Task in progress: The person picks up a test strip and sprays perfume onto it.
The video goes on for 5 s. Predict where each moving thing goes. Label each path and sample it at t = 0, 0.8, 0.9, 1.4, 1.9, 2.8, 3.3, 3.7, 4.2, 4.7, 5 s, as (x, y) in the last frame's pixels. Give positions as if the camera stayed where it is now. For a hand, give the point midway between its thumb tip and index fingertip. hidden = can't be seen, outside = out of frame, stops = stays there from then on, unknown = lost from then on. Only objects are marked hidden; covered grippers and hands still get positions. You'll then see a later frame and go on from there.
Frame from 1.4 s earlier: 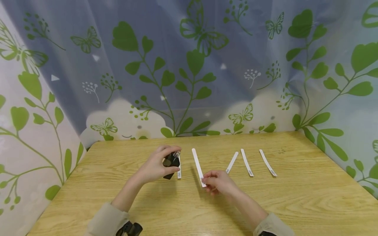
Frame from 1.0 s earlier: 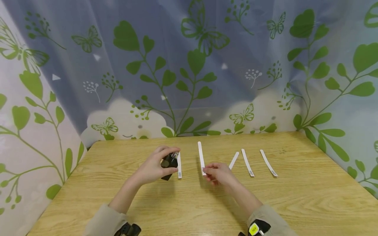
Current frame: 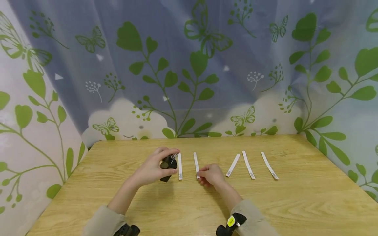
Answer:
white paper test strip: (233, 165) (233, 165) (233, 165) (233, 165) (233, 165) (230, 164) (226, 163) (220, 162) (219, 159) (223, 156) (223, 155)
left hand: (180, 159) (181, 159) (181, 159) (182, 160) (185, 161) stops
right hand: (197, 171) (201, 168) (203, 168) (218, 162) (228, 163) (224, 167) (222, 170) (223, 173) (224, 171) (225, 166) (225, 165)

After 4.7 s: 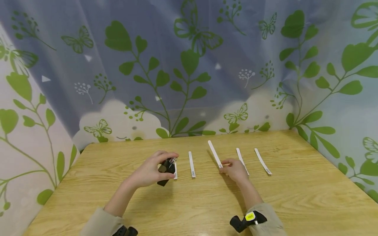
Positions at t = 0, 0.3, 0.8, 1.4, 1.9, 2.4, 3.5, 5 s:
white paper test strip: (215, 154) (215, 153) (215, 149) (219, 144) (213, 147) (204, 158) (197, 168) (195, 169)
right hand: (219, 164) (220, 163) (220, 158) (221, 157) (216, 161) (210, 173) (203, 180) (202, 182)

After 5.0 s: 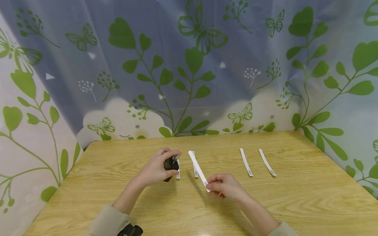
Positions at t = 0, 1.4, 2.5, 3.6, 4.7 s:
black perfume bottle: (171, 167) (168, 163) (170, 167) (171, 174) (172, 176)
white paper test strip: (200, 171) (198, 173) (199, 172) (201, 170) (217, 161)
right hand: (206, 182) (204, 183) (205, 183) (207, 181) (218, 167)

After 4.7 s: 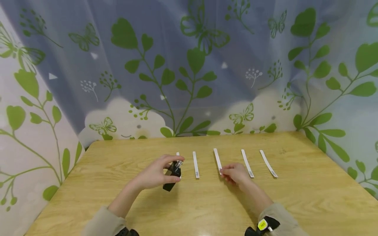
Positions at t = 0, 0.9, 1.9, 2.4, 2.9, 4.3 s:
right hand: (219, 168) (218, 171) (220, 166) (232, 163) (245, 161) (245, 170)

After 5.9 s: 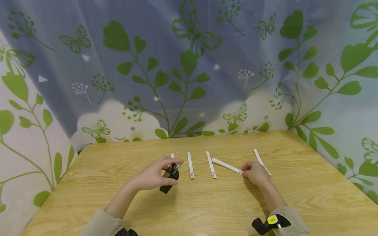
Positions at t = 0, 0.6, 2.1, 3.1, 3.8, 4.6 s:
black perfume bottle: (170, 178) (169, 177) (172, 174) (173, 169) stops
white paper test strip: (227, 166) (232, 158) (215, 165) (201, 174) stops
left hand: (181, 168) (181, 168) (182, 163) stops
right hand: (239, 169) (239, 166) (218, 175) (206, 183) stops

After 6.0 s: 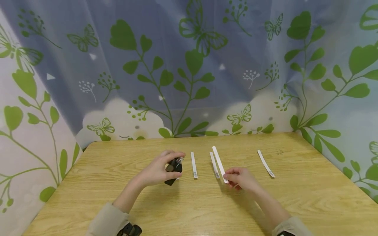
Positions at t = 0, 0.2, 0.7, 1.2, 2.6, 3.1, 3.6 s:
white paper test strip: (220, 165) (227, 161) (235, 162) stops
right hand: (221, 173) (227, 169) (235, 168) (235, 169) (236, 169) (247, 166) (267, 165)

